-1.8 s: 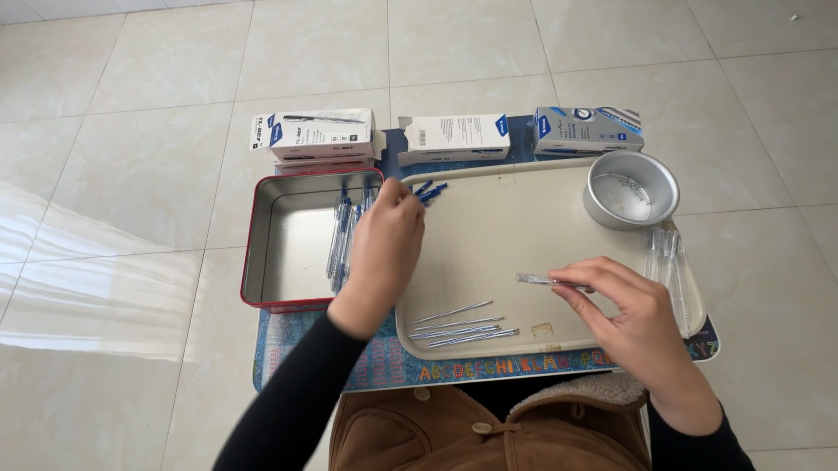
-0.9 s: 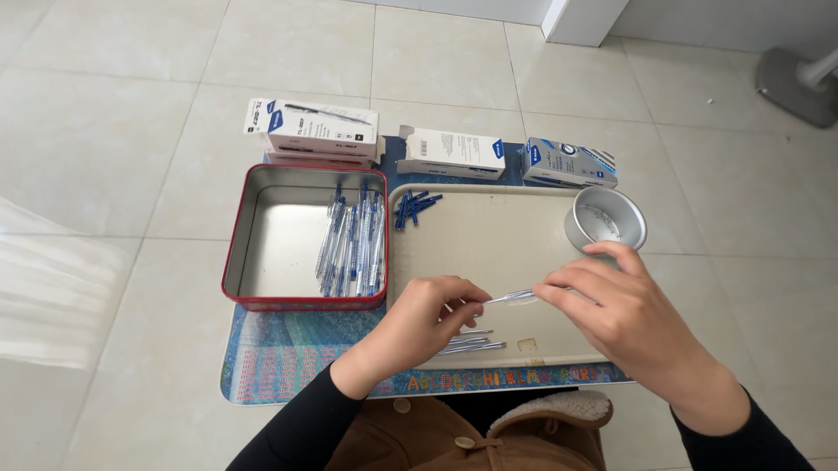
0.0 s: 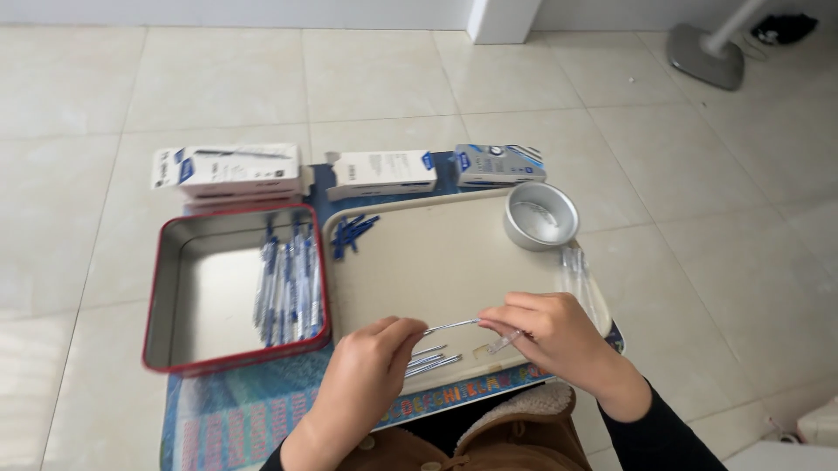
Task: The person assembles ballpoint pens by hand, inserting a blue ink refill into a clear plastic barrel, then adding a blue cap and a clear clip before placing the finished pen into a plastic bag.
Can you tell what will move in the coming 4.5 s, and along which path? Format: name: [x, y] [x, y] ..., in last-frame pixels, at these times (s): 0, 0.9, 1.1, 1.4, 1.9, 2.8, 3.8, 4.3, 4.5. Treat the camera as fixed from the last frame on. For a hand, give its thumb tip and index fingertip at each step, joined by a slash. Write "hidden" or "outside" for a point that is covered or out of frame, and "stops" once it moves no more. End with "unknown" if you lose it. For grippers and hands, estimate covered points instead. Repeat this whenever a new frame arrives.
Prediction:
clear pen barrel: [511, 338] [628, 259] [614, 267] [598, 270] [593, 275] hidden hidden hidden hidden
ink refill: [445, 327] [409, 330] [412, 328] [413, 324] [419, 319] hidden hidden hidden hidden
left hand: [413, 334]/[420, 330] [375, 345]/[379, 336] [379, 345]/[384, 337] [376, 353]/[387, 339] [450, 350]/[436, 306] [262, 271]/[262, 274] [430, 308]/[430, 292] [424, 310]/[423, 305] [428, 314]/[426, 306]
right hand: [490, 320]/[484, 314] [623, 262]/[626, 241] [616, 263]/[610, 270] [600, 268]/[597, 260] [587, 263]/[593, 251] [556, 251]/[561, 231] [459, 313]/[448, 278] [460, 323]/[450, 297] [461, 322]/[450, 296]

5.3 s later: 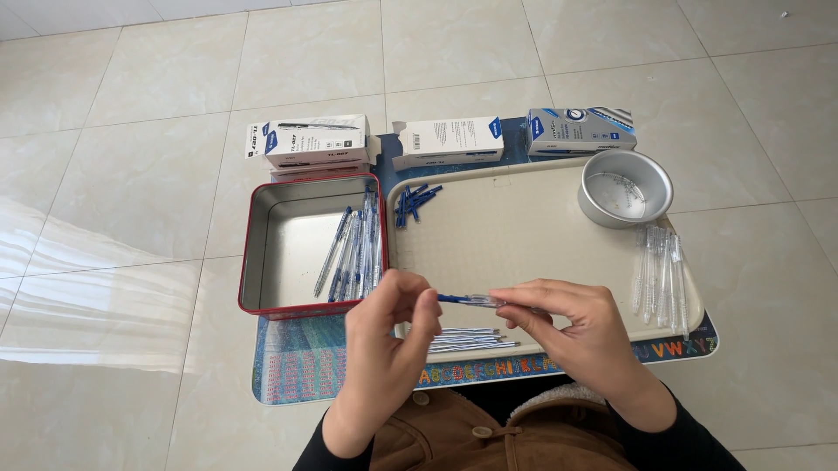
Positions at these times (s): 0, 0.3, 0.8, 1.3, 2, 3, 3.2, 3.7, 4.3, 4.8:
clear pen barrel: [516, 305] [526, 308] [536, 294] [537, 293] [548, 280] [676, 212] [665, 242] [630, 274] [615, 264] [615, 264]
ink refill: hidden hidden hidden hidden [478, 297] [457, 306] [456, 304] [462, 307] hidden hidden
blue pen cap: [453, 300] [414, 290] [441, 215] [432, 206] stops
bunch of ink refills: [466, 340] [466, 340] [466, 340] [466, 340] [466, 340] [466, 340] [466, 340] [466, 340] [467, 323] [462, 322]
left hand: [430, 293]/[430, 308] [377, 290]/[382, 293] [419, 258]/[434, 246] [453, 247]/[460, 240] [458, 313]/[475, 320] [442, 313]/[447, 305] [439, 314]/[442, 302] [428, 328]/[452, 301] [430, 309]/[441, 284] [404, 298]/[423, 285]
right hand: [498, 319]/[488, 295] [507, 319]/[496, 300] [521, 303]/[511, 286] [529, 289]/[517, 293] [583, 281]/[547, 273] [660, 204]/[655, 191] [660, 248]/[655, 234] [617, 258]/[641, 260] [551, 314]/[540, 303] [512, 305]/[503, 314]

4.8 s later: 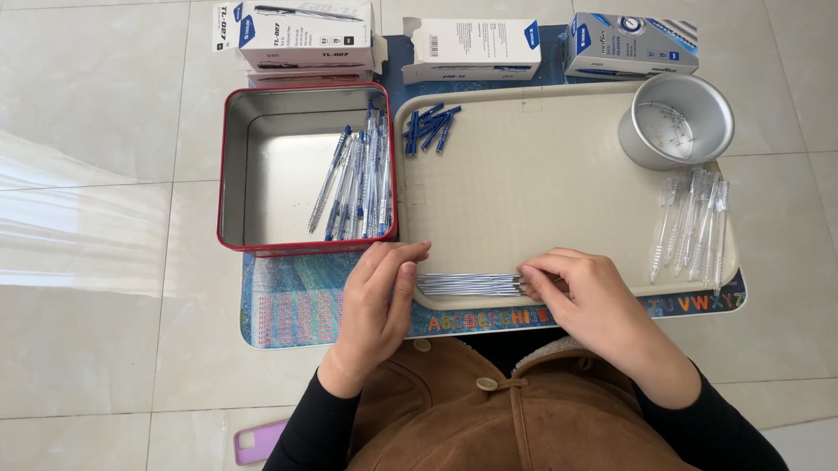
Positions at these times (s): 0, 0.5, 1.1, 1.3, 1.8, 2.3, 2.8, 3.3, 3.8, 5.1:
clear pen barrel: [330, 179] [330, 179] [325, 182] [326, 174] [411, 205] [561, 282] [567, 293] [568, 295] [575, 272] [640, 245]
blue pen cap: hidden hidden hidden hidden hidden hidden hidden [499, 274] [435, 172] hidden
left hand: [408, 262]/[431, 245] [454, 282]/[450, 265] [316, 198]/[310, 195] [316, 198]/[319, 197] [413, 226]/[398, 234] [503, 279]/[500, 253] [500, 283]/[507, 266] [479, 268]/[473, 273] [411, 198]/[413, 192] [471, 269]/[488, 266]
right hand: [530, 269]/[517, 278] [531, 262]/[519, 263] [549, 253]/[541, 235] [546, 259]/[537, 242] [544, 269]/[537, 242] [542, 283]/[527, 261] [538, 293]/[525, 266] [534, 296]/[525, 269] [556, 275]/[548, 255] [633, 259]/[615, 234]

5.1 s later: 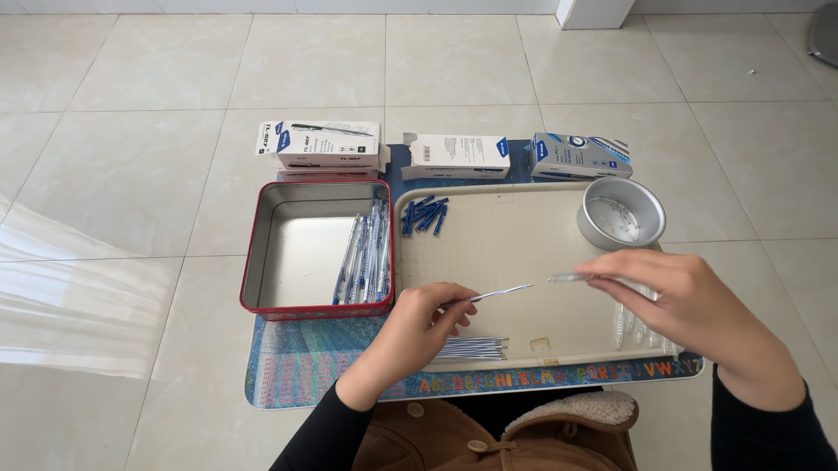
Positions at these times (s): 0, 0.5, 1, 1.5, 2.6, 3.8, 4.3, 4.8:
clear pen barrel: [592, 277] [666, 214] [672, 274] [635, 283] [614, 283] stops
clear pen barrel: hidden hidden hidden hidden [323, 205] [527, 298] [543, 294] [543, 282]
ink refill: [487, 296] [483, 301] [464, 322] [466, 328] hidden hidden hidden hidden
blue pen cap: hidden hidden hidden hidden hidden [491, 296] [452, 274] [433, 205]
left hand: [466, 306]/[481, 304] [457, 312]/[471, 302] [431, 328]/[445, 315] [439, 334]/[448, 320] [320, 239]/[317, 238] [475, 289]/[467, 306] [423, 264]/[425, 280] [421, 226]/[425, 222]
right hand: [592, 292]/[575, 272] [668, 225]/[648, 212] [660, 268]/[669, 261] [623, 272]/[643, 279] [519, 285]/[527, 284] [512, 308]/[512, 287] [524, 307]/[522, 288] [526, 294]/[523, 278]

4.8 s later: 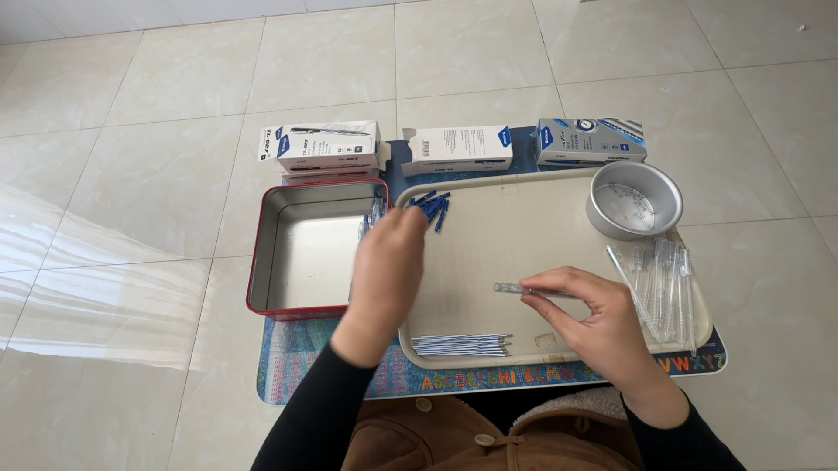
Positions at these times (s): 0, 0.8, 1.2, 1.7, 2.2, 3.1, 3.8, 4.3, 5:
clear pen barrel: [541, 290] [533, 279] [572, 264] [574, 335] [671, 195] [631, 268] hidden hidden hidden
clear pen barrel: hidden hidden hidden hidden hidden hidden [360, 234] [374, 200] [534, 282]
ink refill: hidden [488, 290] [488, 291] [499, 311] [487, 291] [470, 296] hidden hidden hidden
left hand: [415, 234]/[419, 230] [475, 296]/[491, 291] [461, 308]/[473, 308] [467, 318]/[480, 315] [452, 304]/[460, 296] [449, 321]/[469, 294] [353, 241]/[349, 238] [390, 218]/[379, 223] [486, 282]/[484, 277]
right hand: [523, 303]/[518, 287] [540, 266]/[522, 279] [578, 263]/[564, 264] [541, 326]/[531, 312] [647, 196]/[669, 205] [615, 256]/[634, 241] [532, 283]/[534, 262] [521, 279]/[517, 258] [524, 289]/[508, 270]

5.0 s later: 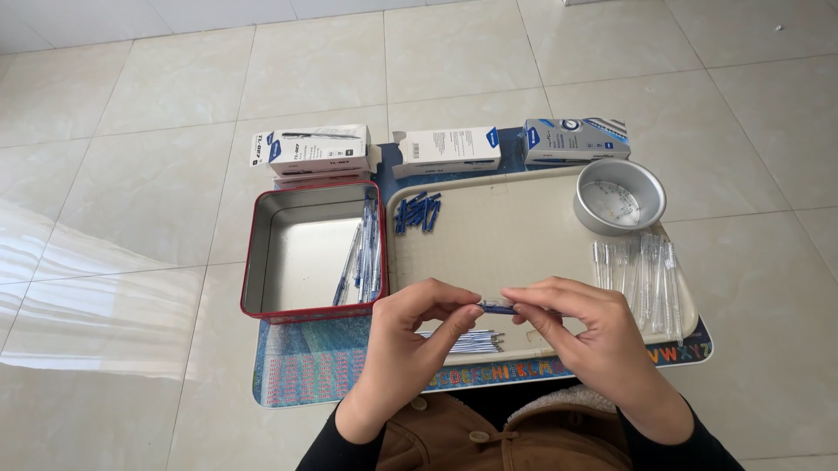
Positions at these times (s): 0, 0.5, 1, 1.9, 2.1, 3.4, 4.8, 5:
clear pen barrel: [526, 310] [529, 312] [536, 309] [542, 294] [541, 288] [559, 318] [629, 276] hidden
ink refill: hidden hidden hidden hidden hidden [495, 314] [459, 322] hidden
blue pen cap: [495, 309] [495, 312] [448, 304] [425, 221] [427, 212] hidden hidden hidden
left hand: [477, 311]/[476, 305] [479, 315]/[478, 309] [411, 298]/[416, 305] [416, 246]/[423, 236] [423, 242]/[427, 234] [470, 321]/[484, 318] [416, 348]/[441, 315] [407, 303]/[416, 287]
right hand: [516, 316]/[499, 296] [514, 327]/[509, 302] [522, 323]/[517, 303] [531, 303]/[520, 289] [531, 292]/[518, 287] [540, 321]/[524, 310] [618, 264]/[643, 257] [606, 264]/[619, 252]

